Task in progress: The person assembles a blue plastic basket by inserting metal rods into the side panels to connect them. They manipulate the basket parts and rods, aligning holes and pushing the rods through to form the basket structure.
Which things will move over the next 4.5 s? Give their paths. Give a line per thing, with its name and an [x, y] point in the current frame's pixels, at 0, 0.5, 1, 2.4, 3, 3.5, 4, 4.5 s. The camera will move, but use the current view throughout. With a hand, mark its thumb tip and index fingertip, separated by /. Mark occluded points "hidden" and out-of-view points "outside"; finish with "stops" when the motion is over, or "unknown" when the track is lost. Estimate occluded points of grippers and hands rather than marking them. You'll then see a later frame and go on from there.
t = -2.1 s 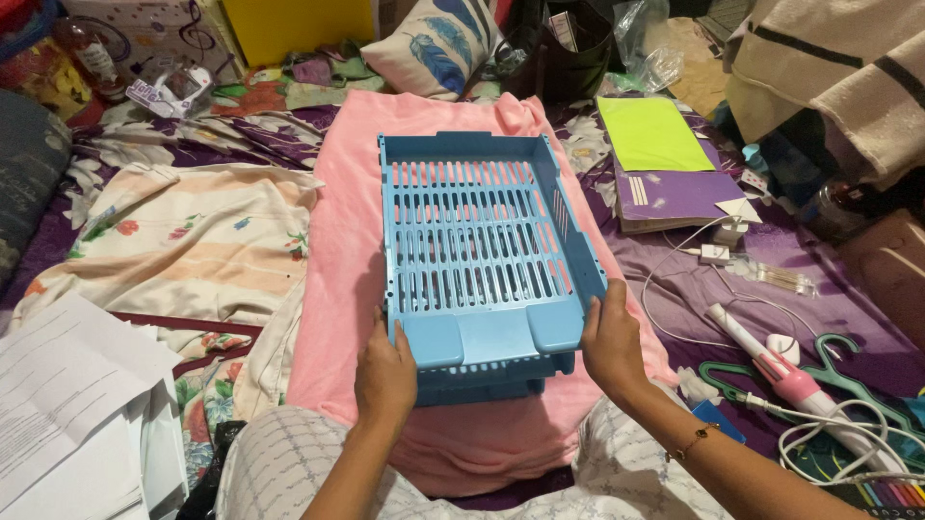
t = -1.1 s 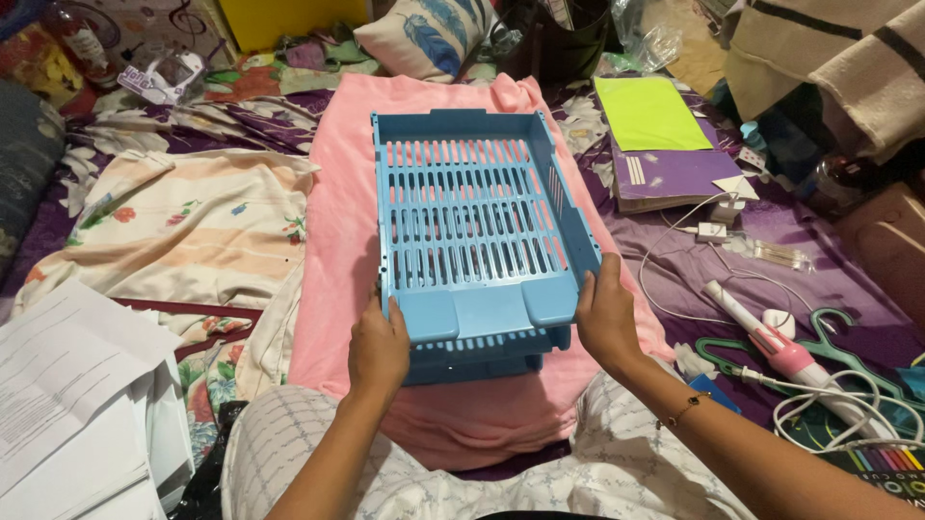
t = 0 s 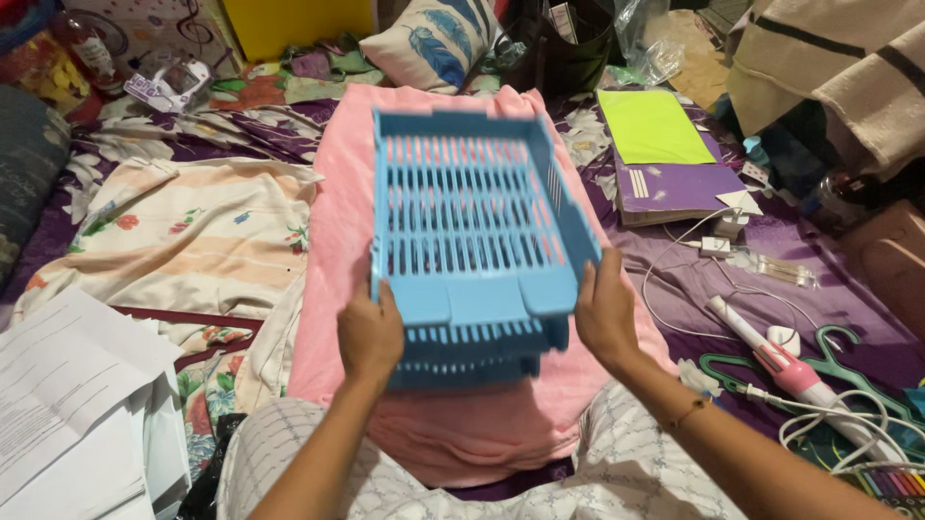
blue slotted plastic tray: [470, 217] [465, 235] [468, 234] [449, 209] [433, 262] [422, 254] [416, 246] [422, 263]
blue two-tier tray rack: [468, 347] [466, 372] [490, 363] [566, 231] [545, 253] [537, 253] [540, 246] [545, 251]
left hand: [383, 284]/[380, 287] [470, 298]/[436, 240] [508, 328]/[470, 261] [481, 324]/[484, 260] [421, 291]/[418, 300] [420, 253]/[413, 285] [407, 253]/[402, 263] [408, 151]/[391, 184]
right hand: [588, 261]/[595, 255] [489, 297]/[493, 241] [549, 247]/[566, 234] [535, 223]/[529, 215] [480, 283]/[483, 273] [463, 282]/[474, 276] [465, 283]/[478, 276] [468, 303]/[475, 298]

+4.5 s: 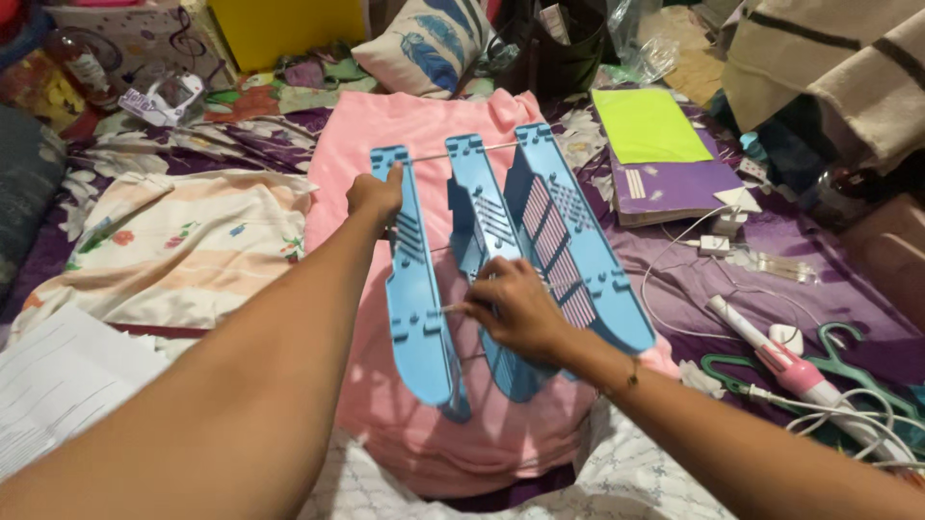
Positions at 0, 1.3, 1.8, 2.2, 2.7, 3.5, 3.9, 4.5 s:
blue slotted plastic tray: [416, 274] [432, 273] [444, 281] [442, 306] [445, 291] [424, 301] [429, 307] [430, 316]
blue two-tier tray rack: [538, 260] [566, 264] [573, 268] [570, 292] [565, 284] [580, 297] [573, 296] [572, 304]
left hand: [401, 163]/[385, 195] [417, 122]/[403, 168] [429, 91]/[423, 149] [396, 117]/[417, 161] [383, 120]/[408, 165] [353, 133]/[375, 170] [404, 120]/[397, 174] [446, 174]/[434, 184]
right hand: [462, 315]/[470, 309] [513, 257]/[559, 207] [474, 181]/[485, 172] [479, 203]/[489, 198] [476, 202]/[483, 198] [505, 221]/[509, 216] [486, 224]/[494, 209] [493, 186]/[509, 183]

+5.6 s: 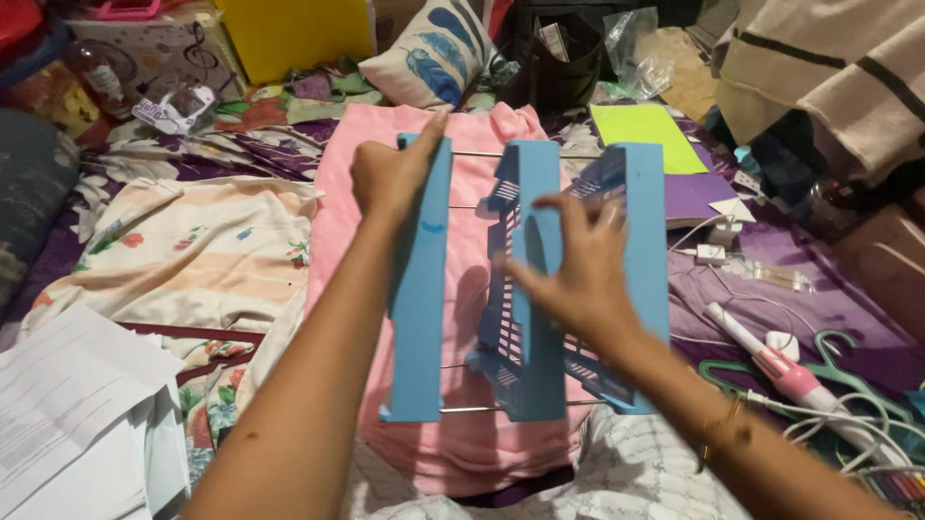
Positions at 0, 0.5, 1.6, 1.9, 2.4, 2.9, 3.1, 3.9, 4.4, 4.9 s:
blue slotted plastic tray: [419, 277] [430, 296] [433, 250] [431, 248] [407, 273] [427, 270] [425, 280] [430, 289] [428, 293] [430, 279]
blue two-tier tray rack: [581, 282] [581, 296] [544, 281] [535, 277] [541, 303] [542, 295] [540, 300] [560, 326] [555, 329] [554, 331]
thin metal rod: [484, 153] [475, 161] [461, 269] [457, 264] [453, 291] [450, 319] [457, 339] [478, 406] [457, 408] [457, 412]
thin metal rod: [470, 409] [481, 427] [435, 383] [431, 376] [434, 409] [433, 401] hidden hidden hidden hidden
left hand: [442, 122]/[413, 173] [433, 133]/[435, 178] [416, 224]/[413, 258] [410, 222]/[403, 249] [379, 244]/[368, 277] [405, 267]/[395, 307] [417, 218]/[406, 252] [437, 198]/[431, 238] [441, 184]/[432, 221] [441, 183]/[434, 215]
right hand: [509, 265]/[546, 200] [482, 172]/[494, 191] [458, 268]/[487, 277] [453, 271]/[471, 280] [446, 324]/[476, 335] [452, 329]/[469, 334] [452, 352]/[443, 343] [491, 215]/[488, 219] stops

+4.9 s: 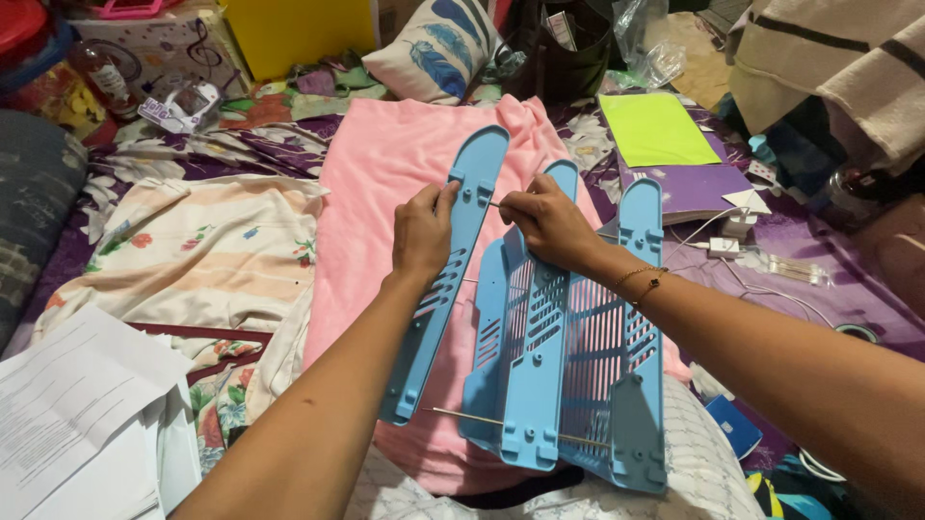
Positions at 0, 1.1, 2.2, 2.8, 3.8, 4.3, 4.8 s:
blue slotted plastic tray: [442, 282] [440, 301] [437, 299] [450, 276] [446, 301] [444, 299] [353, 334]
blue two-tier tray rack: [569, 335] [572, 353] [567, 348] [570, 351] [573, 345] [573, 344] [590, 353]
thin metal rod: [471, 417] [455, 404] [455, 415] [463, 420] [461, 436] [463, 437] [474, 417]
left hand: [453, 184]/[446, 216] [475, 182]/[450, 210] [471, 186]/[451, 222] [471, 181]/[458, 208] [469, 156]/[463, 190] [465, 159]/[457, 194] [418, 136]/[411, 173]
right hand: [510, 214]/[508, 217] [520, 217]/[520, 221] [517, 222]/[518, 225] [520, 219]/[522, 222] [506, 220]/[502, 223] [501, 222]/[501, 230] [552, 206]/[549, 211]

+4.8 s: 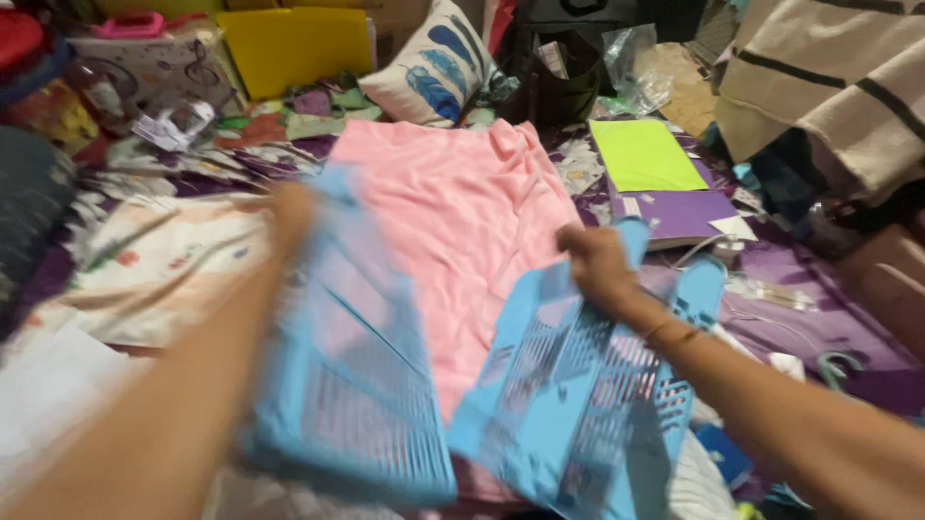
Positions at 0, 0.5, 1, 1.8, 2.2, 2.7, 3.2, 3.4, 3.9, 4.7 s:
blue slotted plastic tray: [354, 354] [363, 281] [436, 324] [359, 299] [357, 290] [358, 295] [338, 285] [342, 306] [346, 316] [346, 316]
blue two-tier tray rack: [590, 383] [590, 390] [590, 388] [581, 371] [569, 354] [570, 346] [572, 349] [572, 353] [589, 361] [509, 329]
thin metal rod: [471, 443] [482, 425] [487, 415] [490, 413] [483, 407] [488, 406] [490, 402] [492, 397] [516, 409] [580, 412]
thin metal rod: hidden [438, 421] [442, 415] [435, 401] [431, 386] [437, 383] [439, 384] [433, 381] [437, 396] [398, 384]
left hand: [427, 160]/[419, 194] [421, 173]/[384, 188] [463, 288]/[457, 282] [282, 284]/[292, 277] [328, 371]/[313, 360] [313, 378]/[296, 375] [242, 361]/[238, 345] [272, 362]/[247, 347] [508, 398]/[538, 400] [624, 436]/[618, 398]
right hand: [556, 234]/[553, 239] [555, 239]/[561, 249] [560, 236]/[566, 246] [562, 234]/[563, 240] [553, 226]/[555, 236] [550, 225]/[555, 236] [554, 224]/[558, 234] [556, 220]/[558, 229] [581, 223]/[582, 233] [618, 236]/[612, 225]

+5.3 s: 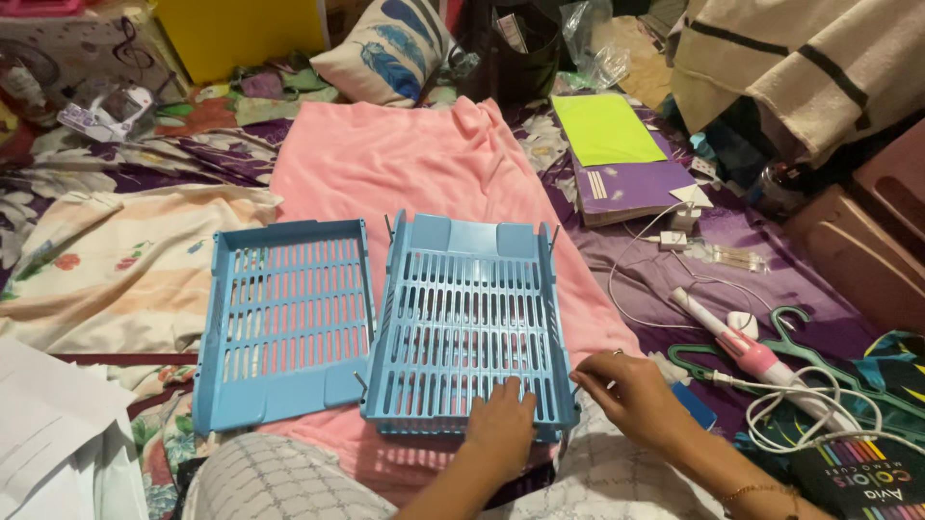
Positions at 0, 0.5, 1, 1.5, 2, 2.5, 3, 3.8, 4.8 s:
blue two-tier tray rack: [468, 321] [464, 327] [451, 332] [456, 334] [465, 324] [454, 327] [460, 325] [455, 321] [409, 357]
thin metal rod: [581, 383] [579, 351] [572, 322] [563, 289] [555, 256] [514, 323] [392, 382] hidden hidden
thin metal rod: [361, 386] [361, 403] [361, 421] [364, 427] [375, 410] [366, 410] [375, 408] [350, 414] hidden
left hand: [536, 437]/[528, 404] [530, 430]/[525, 375] [515, 415]/[518, 382] [519, 416]/[522, 381] [482, 411]/[470, 380] [384, 419]/[377, 405] [387, 417]/[374, 407] [371, 443]/[376, 404] [343, 465]/[352, 399]
right hand: [577, 380]/[577, 373] [576, 353]/[592, 359] [572, 384]/[580, 370] [570, 368]/[575, 368] [557, 240]/[532, 232] [506, 290]/[497, 289] [396, 380]/[374, 391] [359, 434]/[379, 418] [341, 336]/[350, 327]

